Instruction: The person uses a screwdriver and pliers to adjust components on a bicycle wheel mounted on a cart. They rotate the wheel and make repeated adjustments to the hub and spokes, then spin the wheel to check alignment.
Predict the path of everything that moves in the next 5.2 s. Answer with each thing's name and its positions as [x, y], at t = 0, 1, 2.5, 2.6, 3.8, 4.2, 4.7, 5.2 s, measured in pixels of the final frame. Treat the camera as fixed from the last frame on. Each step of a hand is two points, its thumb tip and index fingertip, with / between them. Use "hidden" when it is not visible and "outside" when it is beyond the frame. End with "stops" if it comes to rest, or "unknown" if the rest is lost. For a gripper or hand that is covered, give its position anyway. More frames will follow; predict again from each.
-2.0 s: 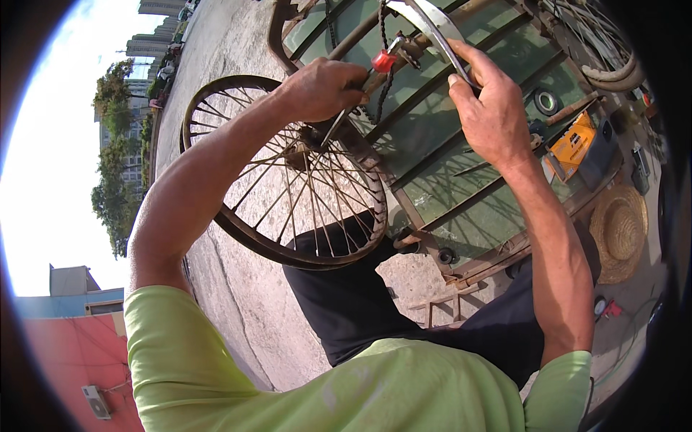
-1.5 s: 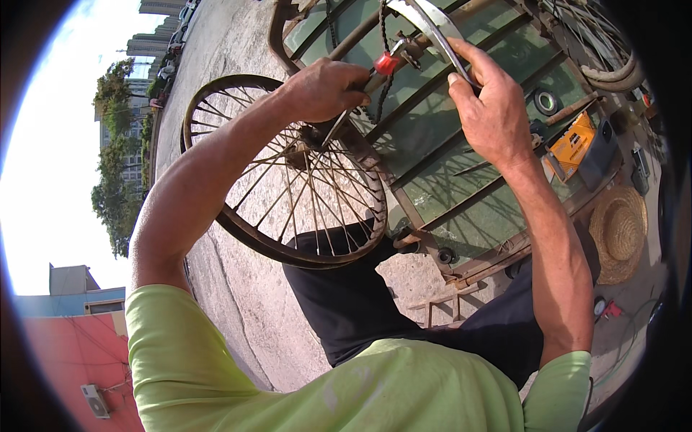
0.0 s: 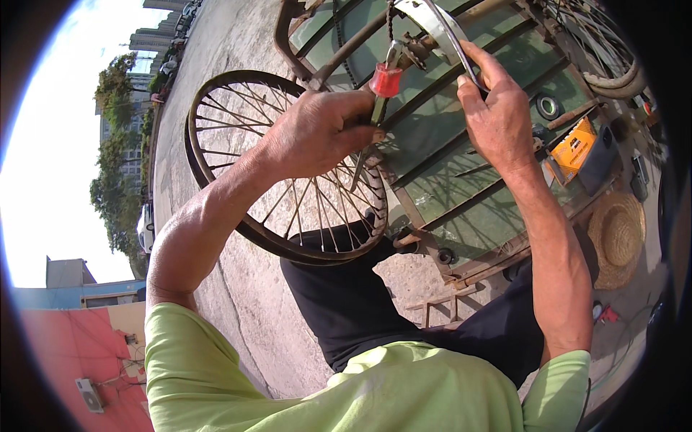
red-handled screwdriver: [376, 117] [356, 79] [362, 84] stops
long metal wrench bar: [455, 45] [457, 49] [465, 33] [465, 34] [458, 45] [449, 45] [426, 45] [464, 39]
left hand: [377, 135]/[379, 113] [357, 85]/[350, 82] [364, 92]/[351, 86] [365, 92]/[352, 86] [358, 88]/[353, 80] stops
right hand: [462, 76]/[462, 42] [462, 74]/[464, 60] [457, 71]/[462, 48] [458, 70]/[464, 46] [459, 75]/[464, 52] [454, 79]/[458, 56] [450, 85]/[448, 51] [466, 72]/[466, 45]

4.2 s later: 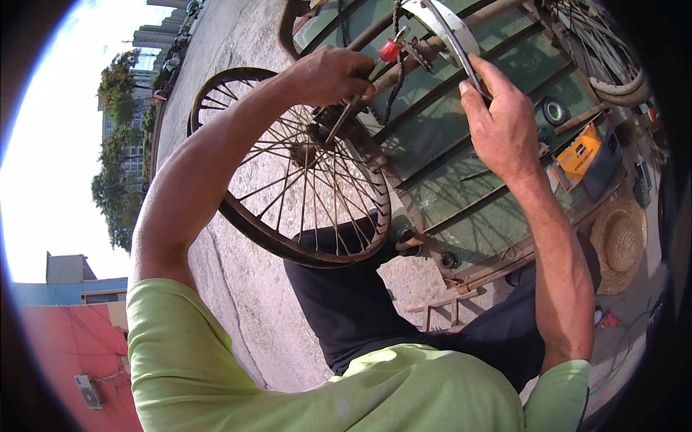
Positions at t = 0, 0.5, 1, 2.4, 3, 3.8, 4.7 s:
long metal wrench bar: [457, 49] [435, 49] [473, 44] [452, 51] [447, 52] [475, 36] [472, 43]
right hand: [462, 84]/[467, 60] [458, 90]/[457, 55] [475, 77]/[475, 50] [464, 86]/[466, 66] [459, 86]/[462, 66] [475, 75]/[471, 41] [470, 76]/[467, 40]

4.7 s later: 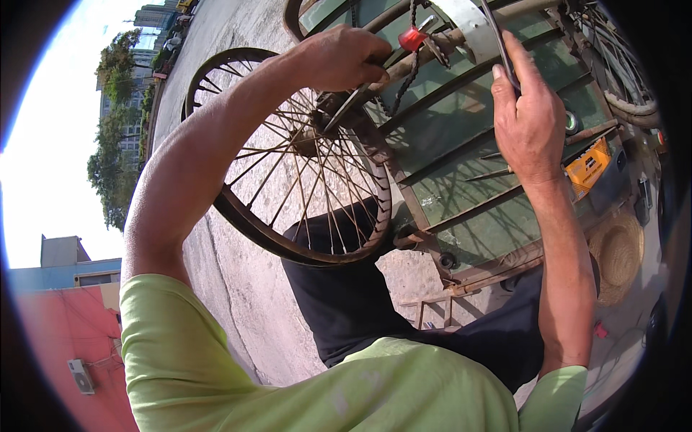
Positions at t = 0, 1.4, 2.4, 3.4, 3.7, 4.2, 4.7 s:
red-handled screwdriver: [377, 73] [371, 92] [365, 66] [374, 74] [375, 73] [375, 72] [374, 64]
long metal wrench bar: [500, 41] [498, 45] [480, 45] [468, 36] [465, 37] [458, 50] [486, 44]
left hand: [382, 74]/[372, 64] [374, 98]/[373, 88] [371, 68]/[359, 64] [377, 78]/[363, 68] [376, 77]/[364, 68] [379, 75]/[372, 66] [375, 68]/[368, 61]
right hand: [494, 76]/[495, 37] [497, 73]/[497, 51] [480, 72]/[481, 50] [481, 77]/[482, 42] [487, 82]/[483, 42] [483, 83]/[480, 40] [488, 75]/[491, 47]

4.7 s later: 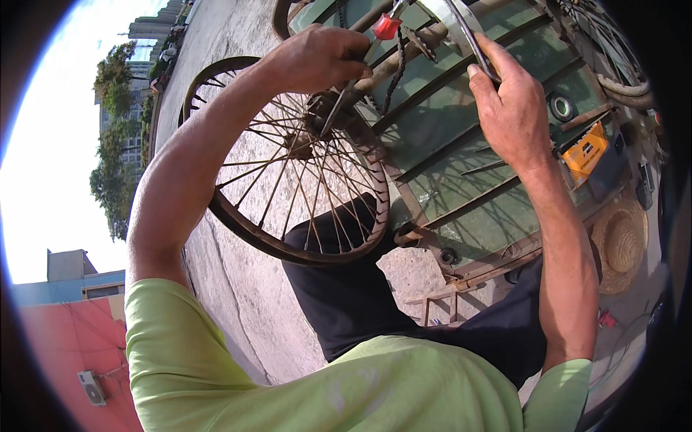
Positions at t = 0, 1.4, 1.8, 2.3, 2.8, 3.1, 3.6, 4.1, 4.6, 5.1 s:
red-handled screwdriver: [360, 65] [362, 72] [362, 73] [364, 78] [369, 82] [369, 77] [395, 60] [360, 27] [350, 54] [316, 82]
long metal wrench bar: [468, 36] [460, 42] [463, 38] [443, 51] [468, 47] [464, 48] [475, 66] [460, 67] [453, 66] [448, 66]
left hand: [362, 68]/[355, 62] [367, 80]/[352, 72] [364, 78]/[359, 71] [366, 82]/[362, 74] [372, 86]/[362, 73] [374, 83]/[372, 66] [392, 68]/[405, 44] [363, 30]/[371, 8] [348, 57]/[353, 47] [321, 86]/[316, 70]
right hand: [472, 66]/[474, 38] [466, 71]/[468, 45] [468, 68]/[471, 37] [465, 77]/[464, 40] [477, 80]/[476, 57] [476, 82]/[473, 60] [479, 92]/[480, 71] [469, 98]/[470, 79] [458, 99]/[460, 79] [456, 100]/[461, 78]

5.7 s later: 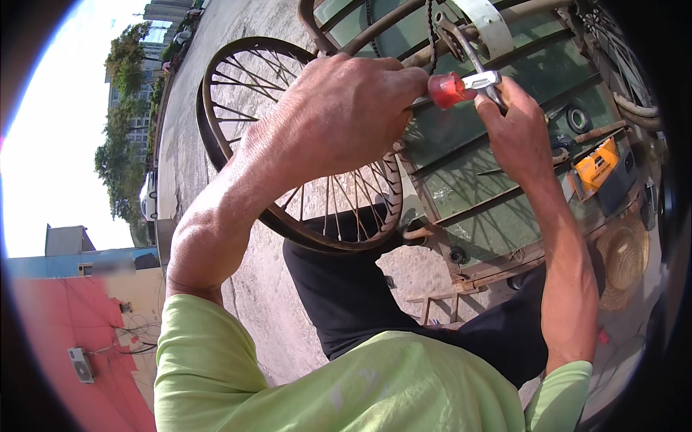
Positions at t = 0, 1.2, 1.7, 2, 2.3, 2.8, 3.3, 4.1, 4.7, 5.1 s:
red-handled screwdriver: [395, 108] [349, 78] [339, 87] [343, 88] [336, 70] [344, 81] [337, 77] [349, 80] [344, 78] [340, 78]
long metal wrench bar: [476, 64] [474, 66] [477, 65] [469, 67] [467, 65] [466, 69] [470, 62] [435, 16] [418, 36] [418, 29]
left hand: [401, 110]/[415, 84] [349, 82]/[346, 66] [342, 93]/[351, 69] [348, 91]/[345, 72] [350, 67]/[333, 63] [352, 84]/[341, 73] [334, 83]/[337, 72] [345, 85]/[349, 77] [342, 83]/[345, 76] [348, 84]/[336, 77]
right hand: [481, 95]/[483, 79] [477, 96]/[482, 77] [483, 98]/[486, 81] [481, 101]/[484, 84] [480, 101]/[484, 82] [478, 102]/[482, 85] [486, 101]/[486, 78] [450, 72]/[437, 26] [441, 78]/[432, 40] [440, 75]/[431, 36]

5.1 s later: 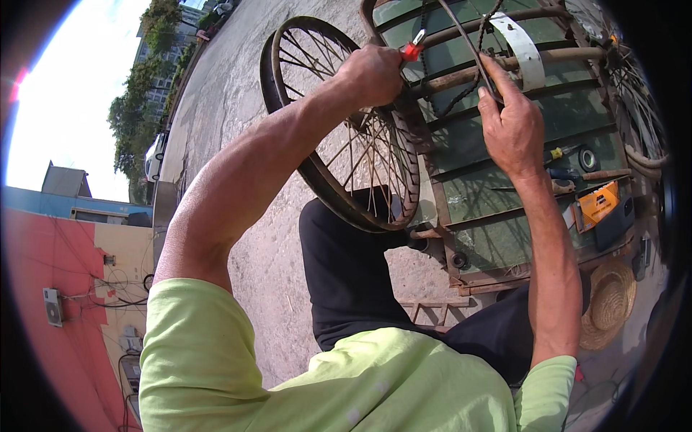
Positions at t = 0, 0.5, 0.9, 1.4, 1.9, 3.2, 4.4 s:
long metal wrench bar: [471, 50] [467, 50] [480, 42] [465, 48] [447, 55] [497, 51] [485, 53]
right hand: [481, 91]/[481, 58] [477, 89]/[477, 53] [484, 79]/[483, 40] [475, 86]/[473, 50] [466, 95]/[461, 55] [477, 91]/[482, 51] [495, 74]/[480, 81]

